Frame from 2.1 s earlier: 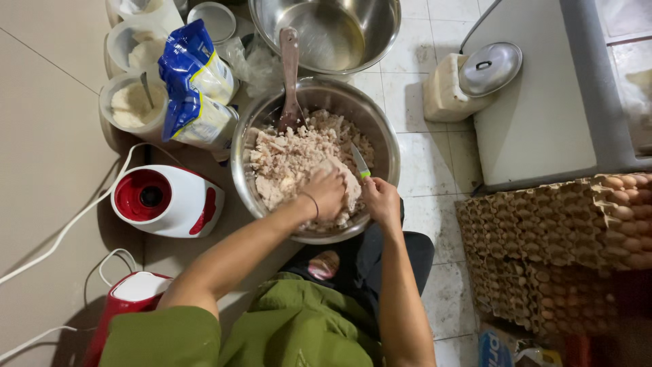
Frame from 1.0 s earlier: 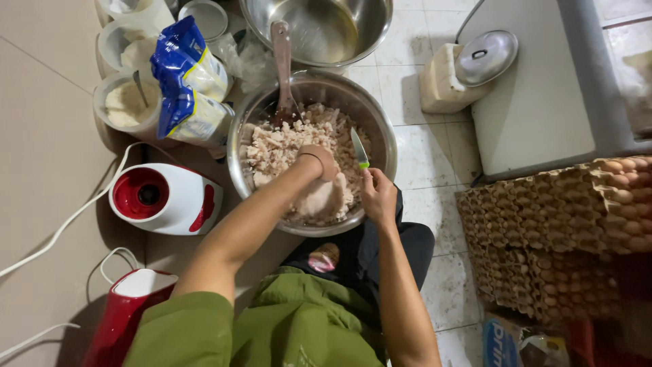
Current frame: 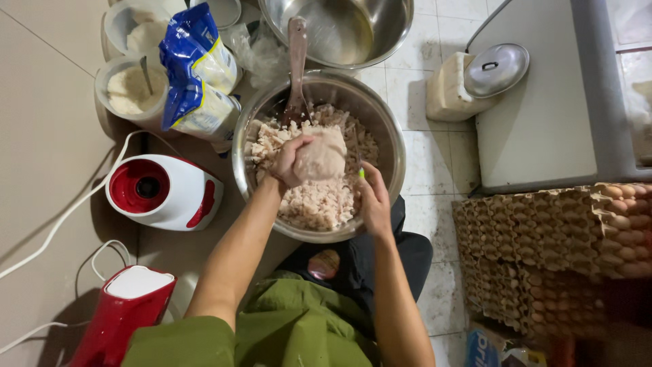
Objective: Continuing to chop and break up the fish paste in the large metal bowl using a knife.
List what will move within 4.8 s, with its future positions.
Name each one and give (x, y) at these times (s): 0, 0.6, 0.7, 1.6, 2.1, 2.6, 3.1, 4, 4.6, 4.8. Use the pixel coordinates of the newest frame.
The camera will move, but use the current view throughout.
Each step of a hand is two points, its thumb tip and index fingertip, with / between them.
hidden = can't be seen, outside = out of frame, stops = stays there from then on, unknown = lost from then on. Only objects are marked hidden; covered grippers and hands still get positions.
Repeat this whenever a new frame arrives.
small knife with green handle: (362, 172) (348, 172) (346, 172) (347, 173) (363, 171) (360, 172) (357, 172) (346, 177) (351, 176) (351, 177)
large block of fish paste: (320, 156) (316, 143) (317, 144) (323, 148) (326, 170) (306, 173) (319, 163) (324, 147) (329, 160) (329, 164)
left hand: (319, 132)/(324, 137) (311, 127)/(312, 122) (311, 133)/(313, 124) (328, 143)/(319, 122) (336, 140)/(341, 134) (320, 194)/(320, 167) (333, 189)/(322, 149) (331, 180)/(330, 128) (338, 192)/(340, 141) (337, 196)/(341, 143)
right hand: (364, 180)/(362, 163) (352, 181)/(337, 180) (351, 182)/(335, 181) (353, 179)/(338, 180) (365, 177)/(351, 173) (364, 177)/(350, 173) (359, 178)/(346, 175) (352, 184)/(336, 182) (357, 184)/(342, 183) (357, 182)/(346, 194)

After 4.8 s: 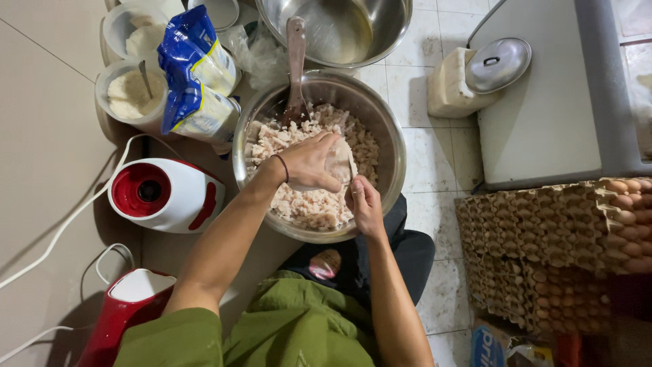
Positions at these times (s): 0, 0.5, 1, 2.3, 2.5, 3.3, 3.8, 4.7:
small knife with green handle: (351, 176) (353, 179) (349, 170) (346, 172) (346, 170) (342, 165) (338, 163) (355, 160)
large block of fish paste: (328, 163) (333, 173) (328, 174) (322, 168) (323, 170) (319, 176) (308, 170) (308, 170)
slice of fish paste: (352, 163) (354, 169) (354, 172) (311, 211) stops
left hand: (337, 195)/(340, 142) (338, 205)/(347, 155) (335, 208)/(339, 163) (336, 197)/(337, 146) (339, 200)/(341, 149) (342, 196)/(337, 163) (326, 159)/(318, 105) (327, 127)/(317, 104)
right hand: (357, 181)/(346, 193) (358, 178)/(349, 190) (357, 173)/(343, 180) (354, 175)/(343, 188) (352, 172)/(344, 186) (351, 169)/(341, 182) (338, 173)/(341, 168) (355, 170)/(353, 162)

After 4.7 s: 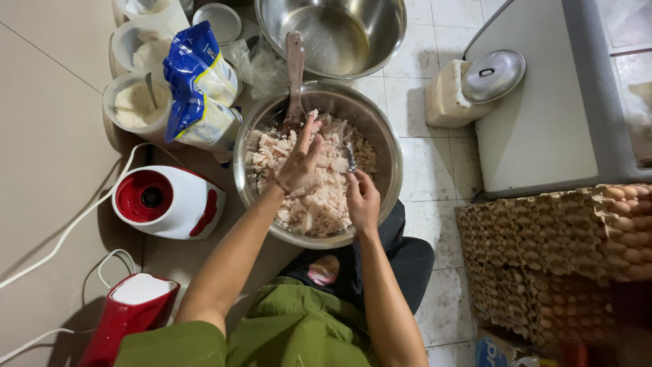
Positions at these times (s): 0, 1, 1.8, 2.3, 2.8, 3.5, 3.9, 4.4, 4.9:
small knife with green handle: (352, 167) (351, 172) (349, 172) (339, 175) (335, 182) (345, 182) (359, 177) (356, 178) (343, 172)
slice of fish paste: (309, 219) (309, 219) (309, 219) (309, 219) (309, 219) (309, 219) (310, 214) (321, 177) (327, 164)
left hand: (323, 134)/(314, 113) (321, 140)/(321, 127) (346, 174)/(342, 170) (333, 160)/(329, 166) (330, 149)/(324, 153) (323, 160)/(319, 166) (316, 213)/(310, 214) (328, 165)/(326, 164) (331, 158)/(330, 163)
right hand: (352, 177)/(350, 169) (347, 180)/(365, 157) (347, 180)/(372, 158) (341, 186)/(359, 158) (332, 193)/(351, 160) (345, 192)/(351, 167) (354, 180)/(363, 165) (353, 184)/(359, 167) (343, 174)/(343, 159)

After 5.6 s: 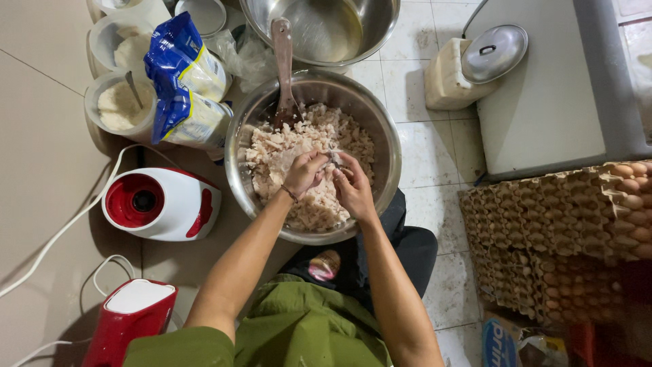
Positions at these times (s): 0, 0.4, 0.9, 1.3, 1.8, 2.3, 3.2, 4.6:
small knife with green handle: (337, 167) (332, 172) (341, 168) (340, 166) (330, 172) (329, 178) (339, 168) (331, 179)
left hand: (328, 156)/(326, 162) (329, 152)/(324, 161) (333, 166)/(334, 158) (320, 146)/(324, 163) (324, 157)/(317, 173) (321, 156)/(319, 172) (331, 165)/(333, 150) (328, 158)/(332, 179)
right hand: (338, 171)/(337, 152) (331, 174)/(335, 153) (342, 167)/(351, 150) (338, 167)/(342, 148) (332, 175)/(334, 155) (330, 177)/(330, 153) (341, 167)/(343, 152) (333, 174)/(332, 153)

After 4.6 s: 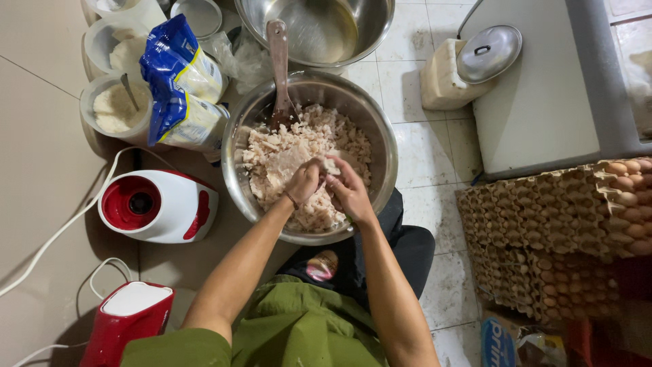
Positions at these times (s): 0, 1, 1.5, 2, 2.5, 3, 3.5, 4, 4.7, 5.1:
small knife with green handle: (328, 179) (327, 180) (325, 184) (327, 180) (328, 178) (327, 179) (322, 179) (350, 167) (358, 165) (347, 175)
left hand: (325, 159)/(329, 179) (320, 159)/(328, 185) (314, 160)/(323, 176) (320, 160)/(327, 180) (321, 164)/(327, 181) (321, 155)/(327, 182) (318, 152)/(332, 177) (331, 185)/(326, 182) (351, 166)/(347, 162) (339, 158)/(341, 141)
right hand: (330, 174)/(329, 154) (328, 175)/(329, 162) (324, 180)/(325, 159) (329, 175)/(329, 157) (331, 173)/(331, 162) (328, 176)/(329, 162) (324, 181)/(324, 161) (350, 167)/(350, 153) (358, 164)/(369, 144) (348, 172)/(358, 147)

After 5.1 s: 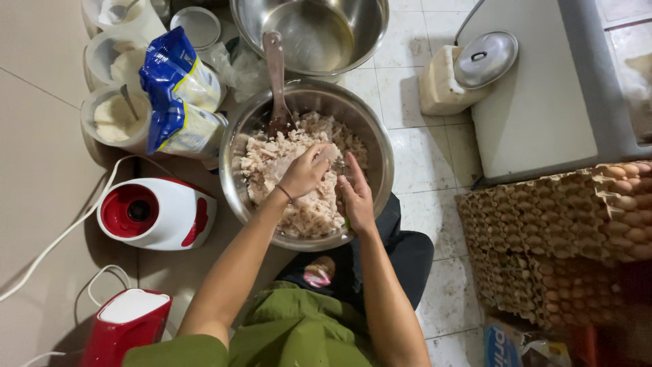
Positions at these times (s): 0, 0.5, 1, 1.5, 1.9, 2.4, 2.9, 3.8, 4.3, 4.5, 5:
small knife with green handle: (341, 181) (329, 180) (332, 186) (331, 185) (330, 188) (334, 182) (331, 186) (333, 185) (330, 182) (326, 179) (335, 181)
slice of fish paste: (327, 155) (322, 164) (325, 167) (326, 170) (325, 168) (328, 170) (324, 166) hidden hidden hidden hidden
left hand: (333, 165)/(335, 148) (320, 167)/(328, 162) (326, 163)/(330, 169) (327, 170)/(330, 181) (325, 164)/(328, 174) (331, 170)/(334, 183) (327, 160)/(328, 175) (326, 184)/(316, 155) (332, 185)/(324, 186) (329, 167)/(314, 173) (325, 152)/(318, 148)
right hand: (343, 178)/(352, 154) (328, 186)/(333, 157) (333, 183)/(334, 161) (333, 183)/(334, 163) (330, 185)/(332, 160) (335, 181)/(336, 165) (330, 184)/(331, 160) (338, 181)/(340, 159) (323, 199)/(342, 153) (321, 194)/(343, 155) (328, 187)/(336, 154)

